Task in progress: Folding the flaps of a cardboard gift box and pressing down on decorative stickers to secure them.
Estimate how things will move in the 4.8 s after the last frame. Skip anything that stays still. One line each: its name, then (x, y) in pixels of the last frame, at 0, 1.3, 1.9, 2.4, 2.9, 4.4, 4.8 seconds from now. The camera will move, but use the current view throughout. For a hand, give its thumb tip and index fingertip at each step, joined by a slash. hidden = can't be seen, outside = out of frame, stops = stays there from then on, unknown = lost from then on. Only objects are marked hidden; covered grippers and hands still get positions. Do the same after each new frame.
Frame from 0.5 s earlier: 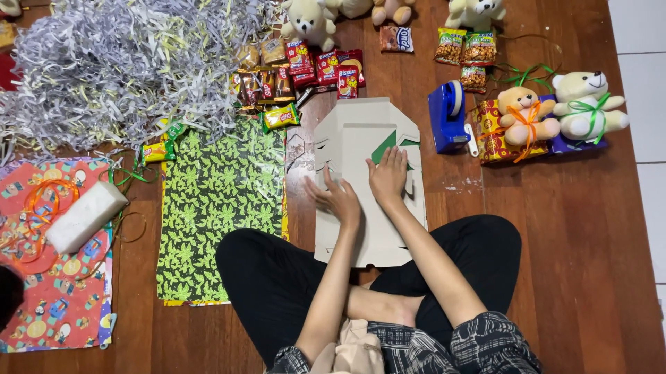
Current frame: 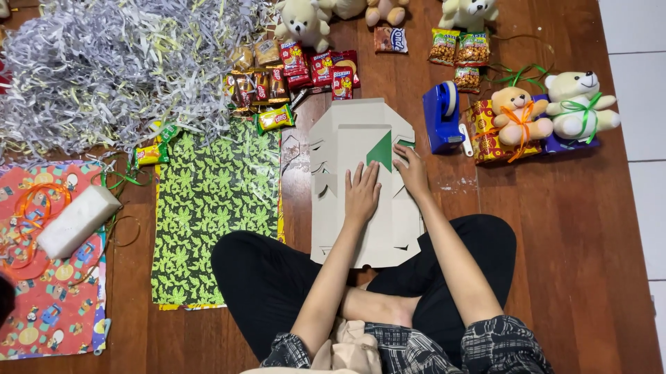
left hand: (381, 184)/(379, 163) (380, 183)/(379, 162) (380, 183)/(379, 162) (382, 185)/(378, 163) (382, 186)/(378, 165) (377, 184)/(371, 164) (339, 161)/(324, 147)
right hand: (392, 163)/(393, 145) (390, 128)/(395, 129) (386, 146)/(393, 146) (390, 169)/(392, 164) (372, 145)/(383, 130) (377, 178)/(381, 160) (375, 177)/(382, 158)

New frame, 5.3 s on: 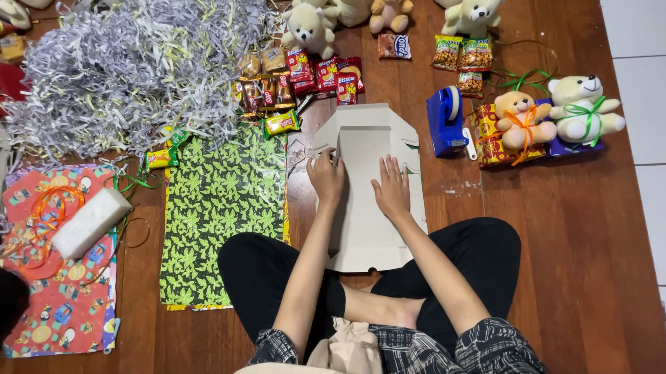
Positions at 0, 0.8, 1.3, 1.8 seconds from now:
left hand: (340, 161)/(335, 150) (360, 181)/(350, 163) (341, 165)/(346, 154) (338, 161)/(336, 137)
right hand: (371, 179)/(380, 158) (369, 179)/(357, 161) stops

